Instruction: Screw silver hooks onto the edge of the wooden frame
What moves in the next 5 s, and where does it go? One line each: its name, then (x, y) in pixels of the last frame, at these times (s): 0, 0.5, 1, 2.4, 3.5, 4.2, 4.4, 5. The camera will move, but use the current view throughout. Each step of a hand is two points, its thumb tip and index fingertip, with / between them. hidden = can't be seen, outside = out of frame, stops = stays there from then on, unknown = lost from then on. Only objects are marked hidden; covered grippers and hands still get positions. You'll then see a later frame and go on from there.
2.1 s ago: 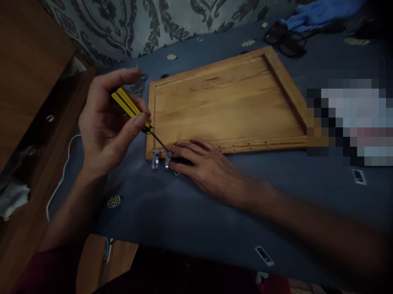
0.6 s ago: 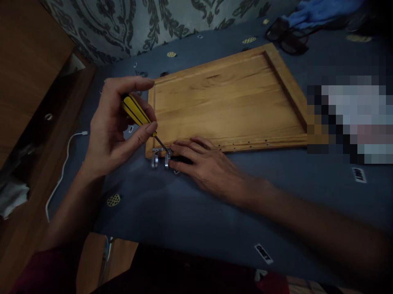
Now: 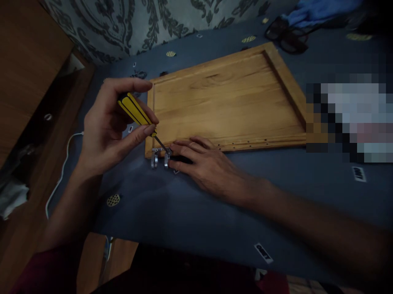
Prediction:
left hand: (163, 146)/(155, 82) (161, 145)/(148, 81) (156, 129)/(138, 74) (151, 127)/(156, 94) (148, 117)/(148, 83) (153, 122)/(155, 90) (168, 138)/(162, 89) (165, 127)/(163, 88)

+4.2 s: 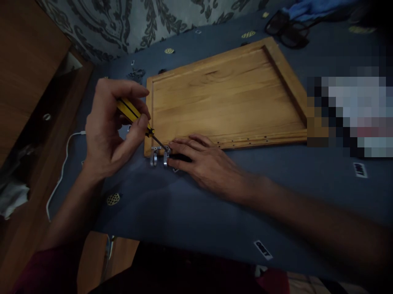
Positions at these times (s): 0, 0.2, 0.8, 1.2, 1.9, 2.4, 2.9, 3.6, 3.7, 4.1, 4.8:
left hand: (151, 120)/(152, 87) (167, 136)/(159, 85) (163, 125)/(160, 85) (170, 147)/(158, 80) (169, 147)/(154, 80) (166, 147)/(160, 88) (160, 135)/(142, 82) (163, 135)/(156, 85) (164, 140)/(156, 89) (161, 136)/(144, 83) (160, 149)/(147, 85)

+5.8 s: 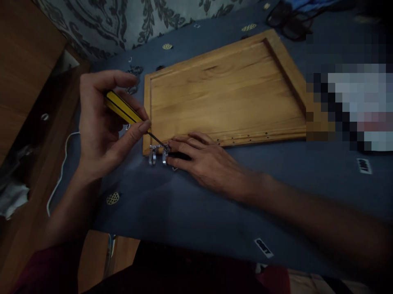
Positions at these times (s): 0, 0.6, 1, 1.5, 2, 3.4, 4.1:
yellow and black screwdriver: (135, 119) (137, 120) (140, 122) (136, 121) (136, 122) (142, 127) (135, 141)
left hand: (155, 129)/(124, 85) (161, 140)/(137, 84) (154, 131)/(124, 86) (158, 137)/(122, 77) (155, 120)/(138, 101) (132, 48)/(147, 131) unknown

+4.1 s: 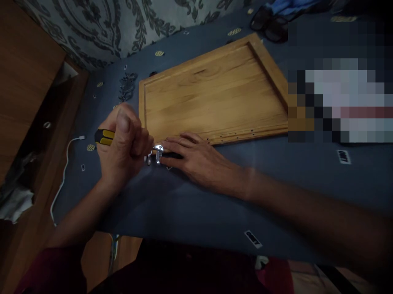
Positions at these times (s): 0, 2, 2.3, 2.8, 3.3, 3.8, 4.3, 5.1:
yellow and black screwdriver: (122, 142) hidden (130, 130) (129, 128) (124, 131) (119, 119) (131, 124) (136, 122)

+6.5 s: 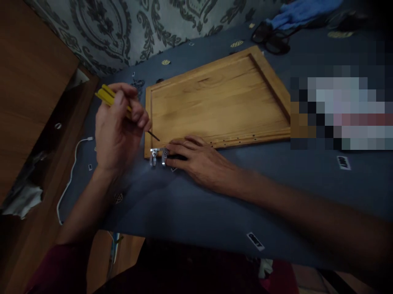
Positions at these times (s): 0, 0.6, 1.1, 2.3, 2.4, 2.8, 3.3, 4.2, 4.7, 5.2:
yellow and black screwdriver: (126, 111) (186, 120) (183, 129) (179, 130) (178, 130) (174, 84) (167, 110) (163, 121) (150, 122) (140, 123)
left hand: (141, 89)/(137, 100) (190, 124)/(190, 123) (175, 153)/(173, 141) (173, 167)/(165, 155) (173, 167)/(166, 154) (173, 168)/(168, 151) (173, 168)/(167, 152) stops
right hand: (177, 165)/(161, 164) (177, 165)/(163, 163) (178, 165)/(163, 164) (196, 129)/(186, 125) (195, 129)/(186, 127) (177, 53)/(183, 68) (167, 78)/(159, 86) (160, 93)/(147, 88) (133, 87)/(144, 113) (104, 64)/(156, 110)

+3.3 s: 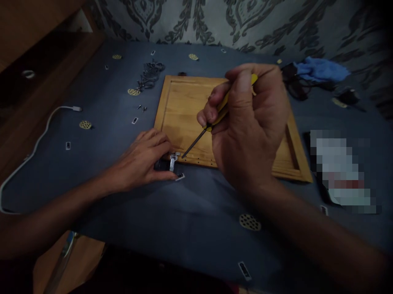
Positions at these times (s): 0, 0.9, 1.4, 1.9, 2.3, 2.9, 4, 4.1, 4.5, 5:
yellow and black screwdriver: (220, 115) (206, 126) (198, 125) (197, 124) (201, 125) (201, 130) (198, 133) (195, 134) hidden (204, 125)
right hand: (236, 74)/(223, 80) (215, 90)/(198, 74) (195, 66)/(182, 105) unknown

